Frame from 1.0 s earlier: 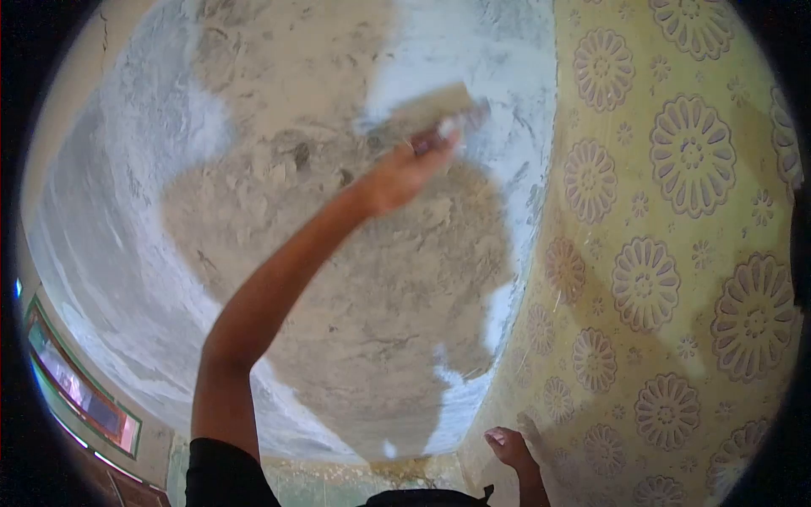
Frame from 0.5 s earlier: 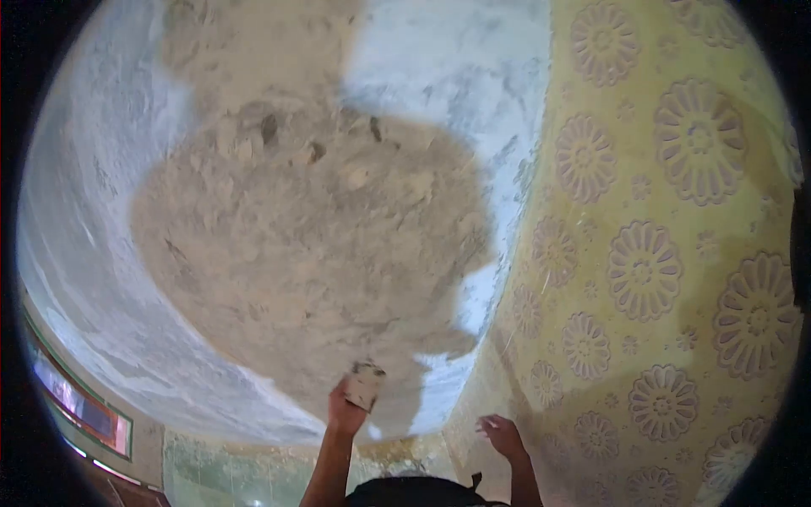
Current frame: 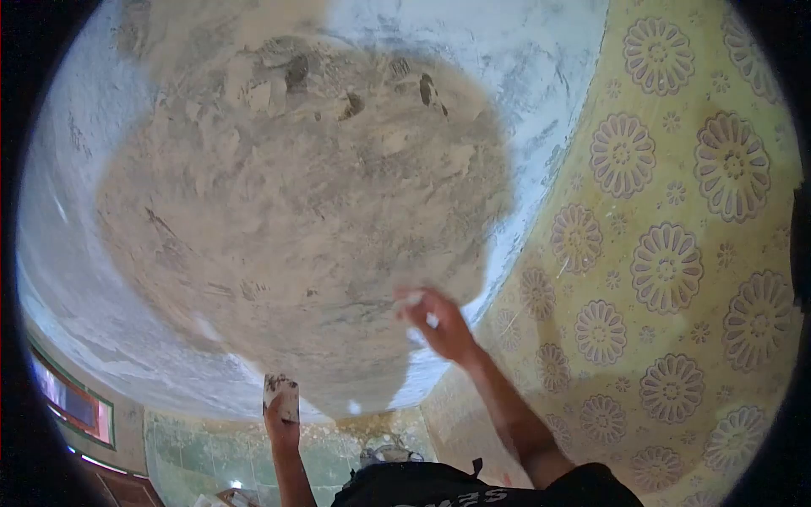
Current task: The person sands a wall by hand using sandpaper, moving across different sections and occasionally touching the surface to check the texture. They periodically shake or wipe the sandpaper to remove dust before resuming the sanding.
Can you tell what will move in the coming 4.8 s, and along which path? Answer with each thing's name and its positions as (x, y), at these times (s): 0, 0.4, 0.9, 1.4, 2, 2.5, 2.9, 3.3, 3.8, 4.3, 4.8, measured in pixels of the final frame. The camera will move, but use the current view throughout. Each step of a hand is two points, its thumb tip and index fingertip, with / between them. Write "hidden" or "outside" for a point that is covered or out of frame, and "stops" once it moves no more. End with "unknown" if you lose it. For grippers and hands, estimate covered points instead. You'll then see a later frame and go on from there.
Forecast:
worn sandpaper piece: (281, 398) (252, 392) (232, 386) (221, 383) (216, 387) (216, 390) (216, 390) (214, 394) (234, 405) (282, 472) (298, 449)
left hand: (281, 396)/(274, 378) (245, 391)/(244, 371) (223, 387)/(226, 373) (211, 383)/(215, 370) (204, 386)/(211, 372) (203, 388)/(209, 375) (203, 391)/(210, 376) (204, 390)/(209, 375) (225, 403)/(230, 388) (285, 464)/(279, 459) (292, 447)/(291, 442)
right hand: (409, 312)/(406, 296) (426, 42)/outside (396, 68)/(402, 12) (399, 95)/(421, 38) (391, 39)/outside (392, 77)/(405, 21) (399, 28)/outside outside (331, 211)/(316, 161) (372, 399)/(370, 383) (337, 414)/(331, 412)

